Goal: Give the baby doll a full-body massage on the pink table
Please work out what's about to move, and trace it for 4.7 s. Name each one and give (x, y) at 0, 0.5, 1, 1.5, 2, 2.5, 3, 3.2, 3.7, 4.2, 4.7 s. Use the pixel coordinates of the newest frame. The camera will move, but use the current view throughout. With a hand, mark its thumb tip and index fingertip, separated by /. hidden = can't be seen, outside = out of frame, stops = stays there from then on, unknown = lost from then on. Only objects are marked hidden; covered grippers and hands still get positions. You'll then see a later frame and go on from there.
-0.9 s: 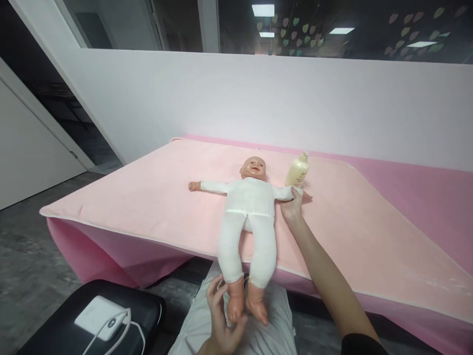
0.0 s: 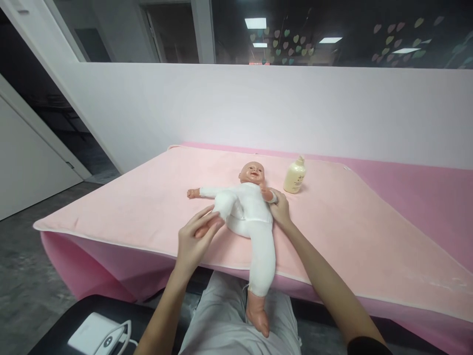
left hand: (220, 223)/(219, 215) (223, 232)/(223, 219) (211, 239)/(209, 225) (233, 204)/(233, 195) (197, 275)/(198, 255) (232, 205)/(233, 196) (213, 245)/(214, 233) (239, 204)/(240, 198) (203, 266)/(206, 251) (227, 221)/(231, 213) (206, 284)/(208, 262)
right hand: (270, 200)/(266, 190) (281, 194)/(284, 189) (276, 196)/(277, 190) (274, 203)/(269, 194) (287, 194)/(289, 191) (273, 201)/(270, 193) (283, 193)/(284, 191) (273, 203)/(269, 194) (286, 192)/(288, 190) (280, 195)/(282, 191) (317, 210)/(320, 208)

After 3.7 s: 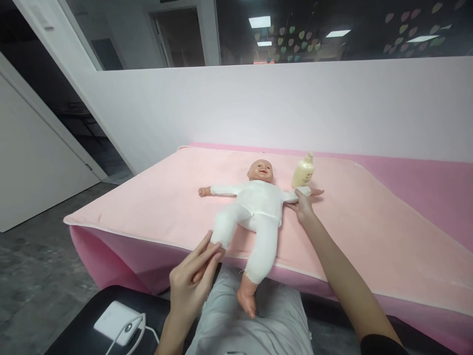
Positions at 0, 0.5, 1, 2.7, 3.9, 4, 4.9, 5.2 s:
left hand: (216, 257)/(219, 244) (238, 216)/(242, 209) (218, 276)/(220, 255) (234, 182)/(220, 166) (236, 183)/(229, 168) (234, 182)/(226, 168) unknown
right hand: (294, 190)/(296, 188) (288, 193)/(291, 189) (327, 207)/(329, 205) (288, 248)/(307, 240) (265, 268)/(267, 261) (264, 278)/(265, 272) (279, 233)/(285, 222) (273, 263)/(279, 254)

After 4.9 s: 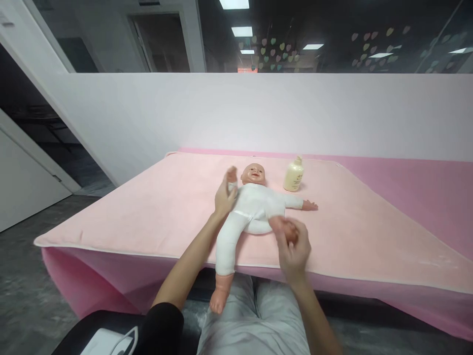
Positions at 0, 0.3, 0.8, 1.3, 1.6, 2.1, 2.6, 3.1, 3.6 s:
right hand: (279, 232)/(283, 222) (275, 262)/(281, 252) (271, 208)/(275, 202) (265, 230)/(267, 221) (266, 239)/(268, 228) (270, 201)/(274, 196) (273, 254)/(280, 243) (277, 281)/(284, 275) (281, 245)/(290, 236)

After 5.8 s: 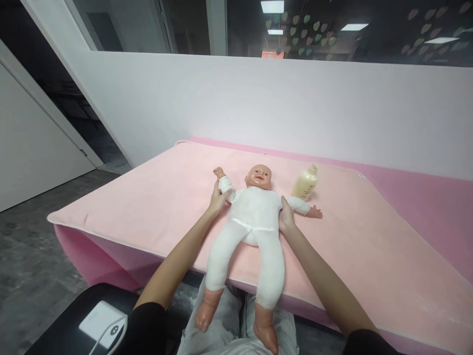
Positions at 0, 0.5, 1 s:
left hand: (232, 189)/(222, 178) (237, 191)/(227, 178) (236, 189)/(232, 182)

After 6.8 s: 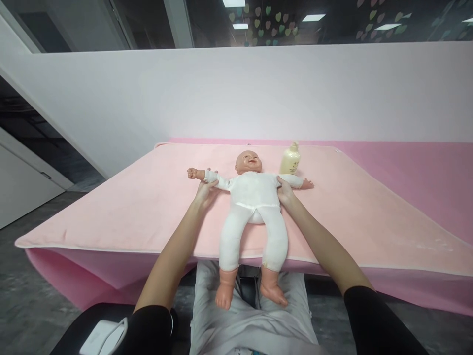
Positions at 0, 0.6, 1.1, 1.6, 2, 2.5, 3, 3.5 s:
left hand: (219, 181)/(212, 169) (219, 183)/(219, 179) stops

